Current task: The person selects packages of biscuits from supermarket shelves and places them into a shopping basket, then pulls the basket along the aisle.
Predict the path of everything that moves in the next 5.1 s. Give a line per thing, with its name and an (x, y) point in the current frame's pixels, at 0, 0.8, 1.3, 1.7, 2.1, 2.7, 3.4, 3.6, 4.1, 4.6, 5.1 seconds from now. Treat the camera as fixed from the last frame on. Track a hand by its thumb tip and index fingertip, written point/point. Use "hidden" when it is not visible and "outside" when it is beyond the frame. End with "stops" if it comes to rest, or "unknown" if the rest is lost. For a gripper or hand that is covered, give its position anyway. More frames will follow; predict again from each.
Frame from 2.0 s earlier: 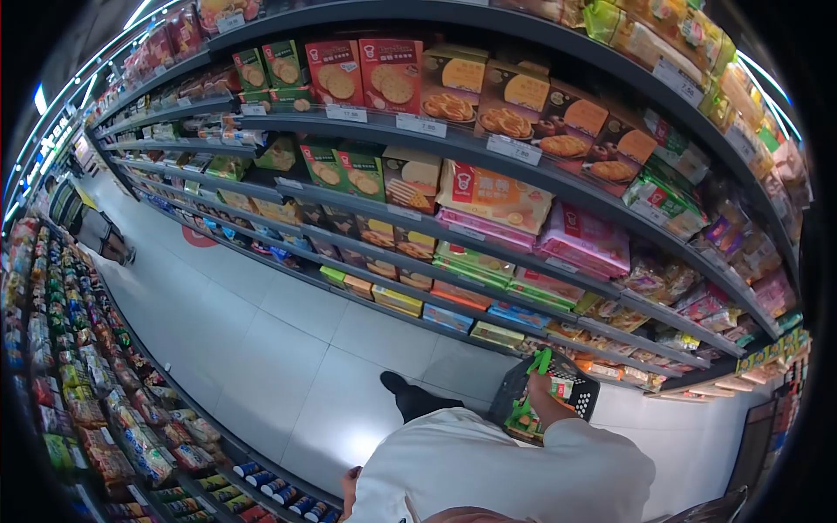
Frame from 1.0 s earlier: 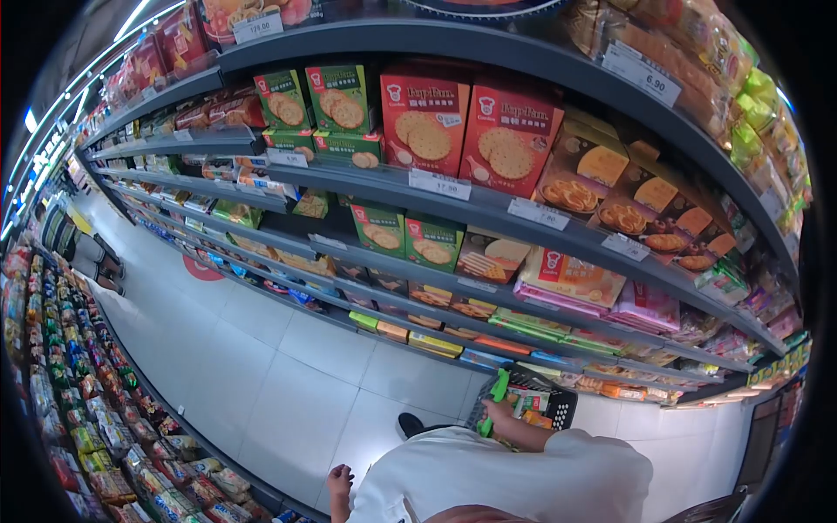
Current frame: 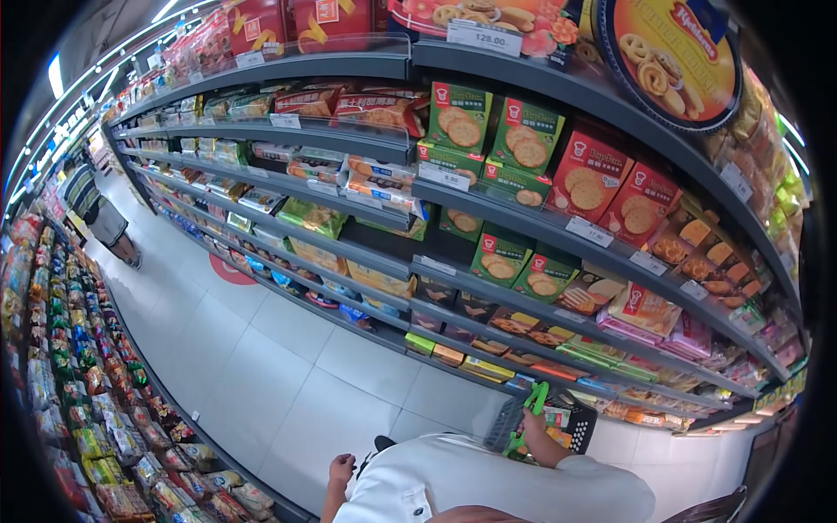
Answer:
black shopping basket with green handles: (543, 425) (497, 417) (506, 405) (525, 395) (512, 396) (482, 384) (467, 387) (454, 384) (418, 370) (422, 369) (428, 370)
left hand: (357, 454)/(356, 452) (244, 353)/(247, 334) (200, 412)/(197, 419) (202, 268)/(217, 245) (253, 159)/(272, 143) (335, 275)/(345, 265) (270, 352)/(271, 353) (275, 343)/(277, 342) (261, 349)/(263, 350) (261, 341)/(263, 342) (275, 340)/(275, 339)
right hand: (526, 408)/(528, 413) (469, 394)/(474, 397) (473, 394)/(480, 395) (470, 387)/(478, 387) (476, 376)/(484, 376) (472, 384)/(483, 388) (462, 384)/(460, 392) (448, 384)/(448, 390) (400, 372)/(403, 377) (394, 366)/(401, 370) (394, 359)/(401, 369)

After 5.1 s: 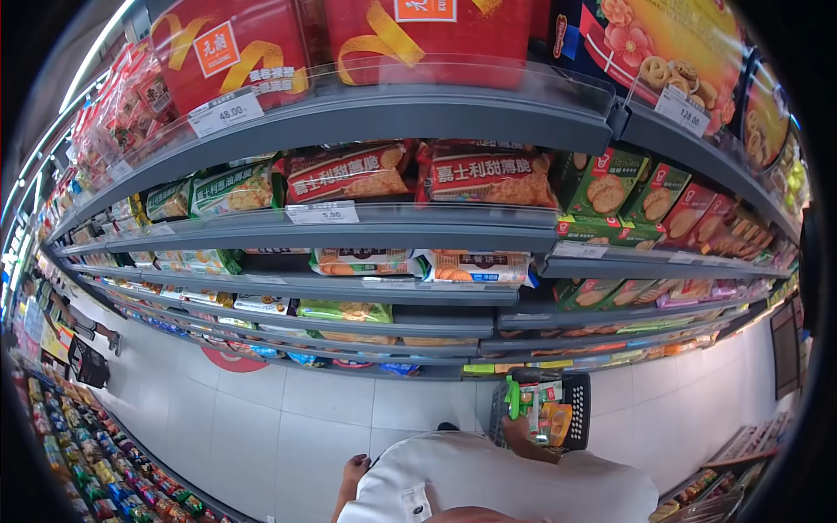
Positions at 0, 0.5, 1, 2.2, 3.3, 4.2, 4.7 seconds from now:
black shopping basket with green handles: (541, 412) (545, 410) (541, 412) (523, 421) (509, 423) (500, 408) (460, 406)
left hand: (371, 457)/(367, 453) (371, 460)/(374, 461) (380, 468)/(377, 466) (359, 507)/(357, 503) (313, 484)/(314, 482) (308, 422)/(309, 422) (287, 404)/(289, 404)
right hand: (506, 417)/(513, 421) (506, 418)/(513, 421) (503, 415)/(511, 416) (498, 405)/(501, 412) (497, 408)/(503, 413) (479, 412)/(488, 416) (436, 420)/(444, 424)

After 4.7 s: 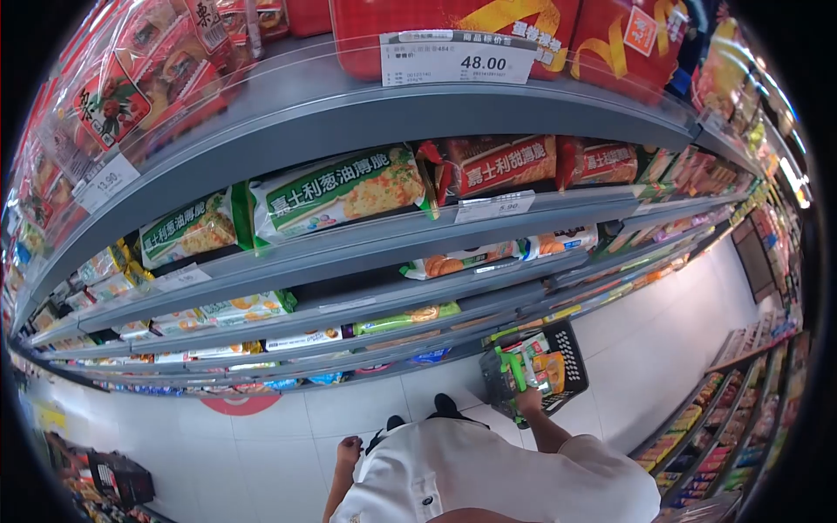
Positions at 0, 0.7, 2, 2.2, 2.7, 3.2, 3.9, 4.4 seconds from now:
black shopping basket with green handles: (535, 370) (526, 377) (513, 381) (514, 383) (523, 380) stops
left hand: (363, 436)/(363, 435) (349, 430)/(351, 429) stops
right hand: (519, 390)/(525, 391) (502, 389)/(508, 392) stops

